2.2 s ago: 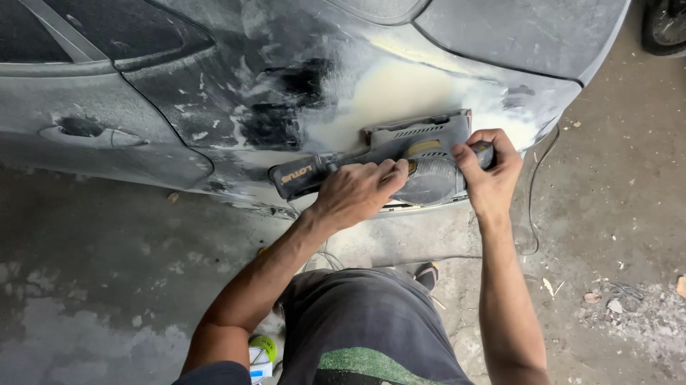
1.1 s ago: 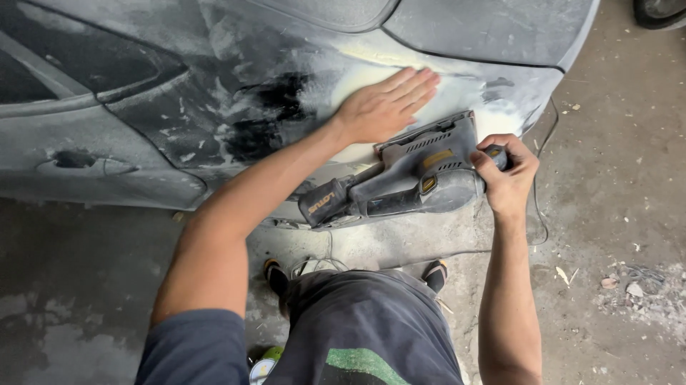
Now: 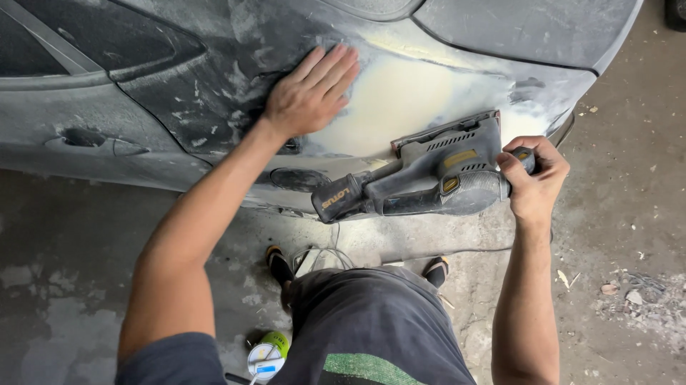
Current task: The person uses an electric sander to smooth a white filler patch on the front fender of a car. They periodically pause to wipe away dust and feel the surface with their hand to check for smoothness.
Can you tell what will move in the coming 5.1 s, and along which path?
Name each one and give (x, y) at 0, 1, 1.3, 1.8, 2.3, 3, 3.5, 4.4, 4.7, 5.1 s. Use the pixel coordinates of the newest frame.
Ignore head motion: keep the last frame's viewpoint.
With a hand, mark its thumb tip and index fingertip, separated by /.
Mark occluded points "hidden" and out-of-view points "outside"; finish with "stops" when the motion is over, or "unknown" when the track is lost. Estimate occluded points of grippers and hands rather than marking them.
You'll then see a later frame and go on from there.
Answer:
gray Lotus electric sander: (437, 171) (468, 153) (458, 150) (467, 149) (464, 146) (463, 151) (463, 151) (461, 149) (475, 153) (499, 137)
left hand: (352, 101)/(357, 65) (416, 133)/(434, 108) (428, 112)/(452, 87) (365, 125)/(382, 105) (361, 77)/(363, 48) (375, 158)/(390, 138) (386, 163)/(393, 137) (316, 162)/(307, 134) (341, 160)/(335, 130) (427, 156)/(437, 124)
right hand: (502, 157)/(508, 150) (521, 120)/(526, 108) (511, 115)/(517, 107) (521, 113)/(526, 101) (521, 113)/(527, 103) (519, 116)/(524, 107) (523, 123)/(527, 114) (525, 123)/(530, 115) (535, 120)/(541, 106) (566, 101)/(571, 91)

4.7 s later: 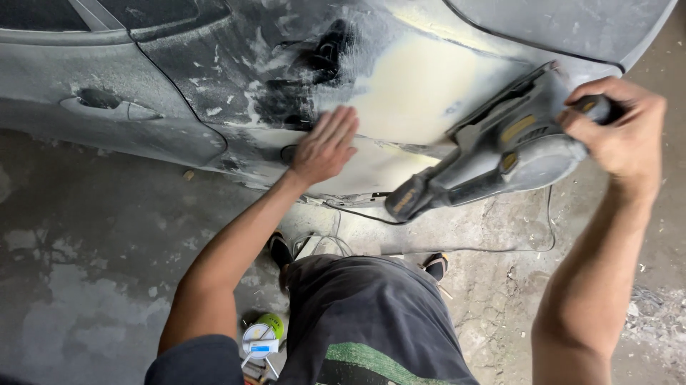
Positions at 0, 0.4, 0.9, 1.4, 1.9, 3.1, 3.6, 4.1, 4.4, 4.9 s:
gray Lotus electric sander: (497, 145) (524, 131) (519, 143) (479, 192) (425, 209) (417, 214) (432, 216) (433, 184) (405, 171) (407, 155)
left hand: (356, 145)/(352, 114) (445, 147)/(459, 114) (452, 86)/(454, 40) (470, 106)/(491, 66) (447, 126)/(489, 121) (449, 133)/(484, 118) (505, 148)/(542, 122) (415, 214)/(403, 185) (402, 222)/(396, 167) (389, 173)/(420, 147)
right hand: (565, 115)/(572, 100) (599, 96)/(606, 87) (594, 128)/(600, 122) (536, 190)/(548, 179) (471, 224)/(487, 214) (458, 233)/(476, 219) (472, 239)/(488, 226) (476, 200)/(491, 190) (455, 175)/(465, 168) (461, 162)/(470, 155)

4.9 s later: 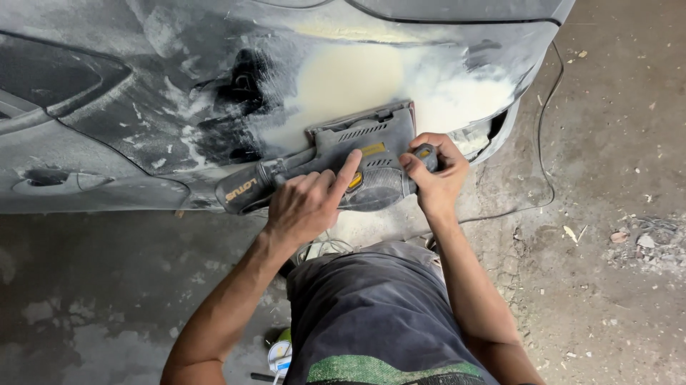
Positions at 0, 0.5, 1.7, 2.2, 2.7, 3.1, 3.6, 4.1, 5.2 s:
gray Lotus electric sander: (348, 163) (408, 153) (366, 165) (338, 175) (349, 176) (403, 159) (350, 180) (382, 150) (394, 135)
left hand: (336, 184)/(355, 153) (403, 176)/(416, 139) (364, 185)/(371, 157) (332, 202)/(339, 169) (342, 202)/(352, 175) (396, 181)/(406, 153) (346, 200)/(353, 177) (375, 174)/(383, 155) (390, 153)/(393, 139)
right hand: (405, 157)/(414, 147) (480, 136)/(485, 125) (422, 138)/(431, 139) (384, 154)/(395, 154) (402, 161)/(411, 159) (469, 134)/(471, 136) (407, 172)/(413, 170) (453, 133)/(451, 136) (472, 114)/(465, 118)

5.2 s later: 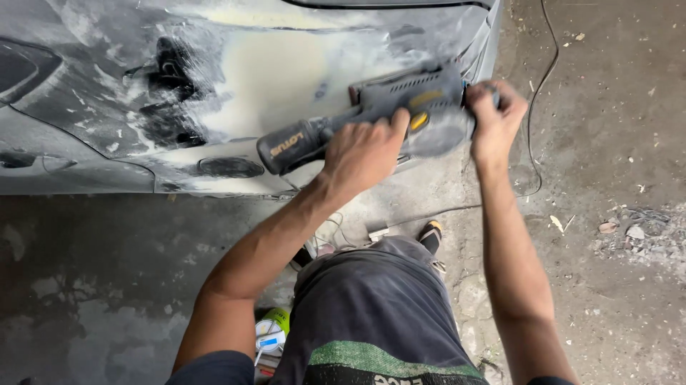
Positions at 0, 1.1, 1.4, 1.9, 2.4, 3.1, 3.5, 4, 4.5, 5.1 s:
gray Lotus electric sander: (394, 113) (403, 103) (396, 114) (387, 119) (388, 102) (407, 120) (369, 143) (419, 122) (375, 139) (397, 122)
left hand: (390, 132)/(394, 118) (396, 121)/(402, 102) (383, 135)/(391, 116) (379, 139)/(385, 121) (379, 126)/(386, 105) (397, 139)/(404, 128) (359, 169)/(363, 156) (410, 143)/(419, 126) (363, 168)/(367, 157) (387, 149)/(391, 136)
right hand: (477, 90)/(469, 94) (491, 74)/(481, 78) (477, 84)/(468, 88) (466, 96)/(459, 98) (472, 72)/(466, 79) (487, 91)/(481, 97) (437, 122)/(435, 126) (503, 93)/(495, 97) (443, 120)/(442, 123) (475, 97)/(472, 100)

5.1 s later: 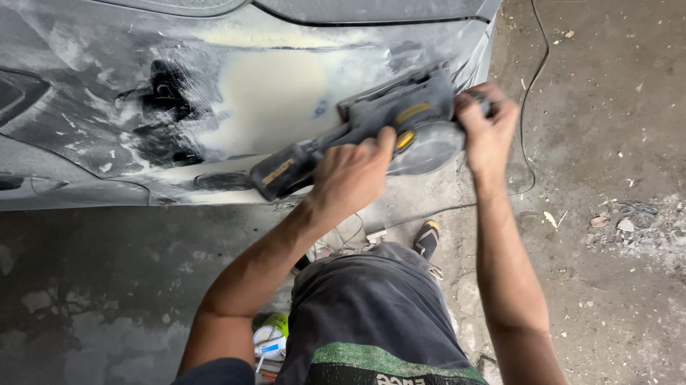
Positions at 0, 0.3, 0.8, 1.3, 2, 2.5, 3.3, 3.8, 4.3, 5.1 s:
gray Lotus electric sander: (384, 128) (323, 152) (404, 133) (356, 83) (363, 124) (340, 151) (328, 151) (398, 148) (369, 82) (427, 78)
left hand: (374, 156)/(378, 143) (316, 187)/(317, 165) (396, 157)/(404, 135) (350, 118)/(349, 86) (357, 147)/(361, 131) (334, 184)/(337, 167) (325, 189)/(323, 170) (389, 175)/(396, 153) (358, 117)/(359, 86) (417, 101)/(423, 79)
right hand: (461, 102)/(458, 105) (383, 131)/(386, 134) (486, 104)/(480, 109) (435, 25)/(437, 39) (441, 95)/(438, 101) (402, 128)/(404, 130) (383, 127)/(392, 131) (471, 127)/(467, 130) (447, 23)/(444, 37) (512, 31)/(504, 38)

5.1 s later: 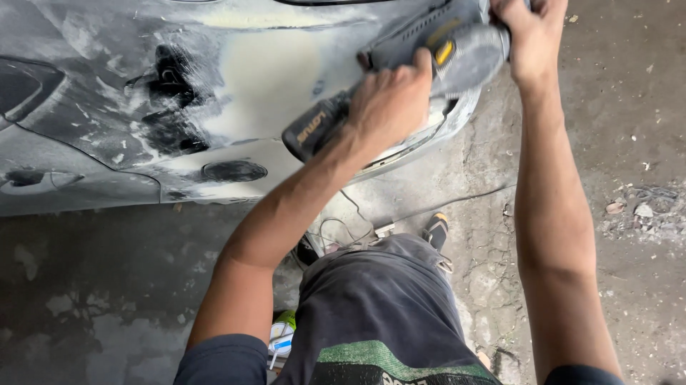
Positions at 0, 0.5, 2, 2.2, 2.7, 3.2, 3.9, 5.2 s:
gray Lotus electric sander: (418, 60) (365, 135) (414, 119) (437, 98) (360, 145) (432, 126) (343, 152) (381, 136)
left hand: (409, 83)/(415, 61) (368, 172)/(365, 145) (403, 150)/(410, 132) (430, 122)/(437, 108) (357, 182)/(358, 161) (422, 153)/(435, 134) (340, 192)/(340, 167) (369, 164)/(373, 151)
right hand: (501, 5)/(494, 13) (453, 96)/(442, 113) (514, 79)/(488, 89) (542, 51)/(515, 65) (445, 113)/(432, 124) (532, 83)/(504, 99) (419, 116)/(409, 129) (478, 103)/(454, 112)

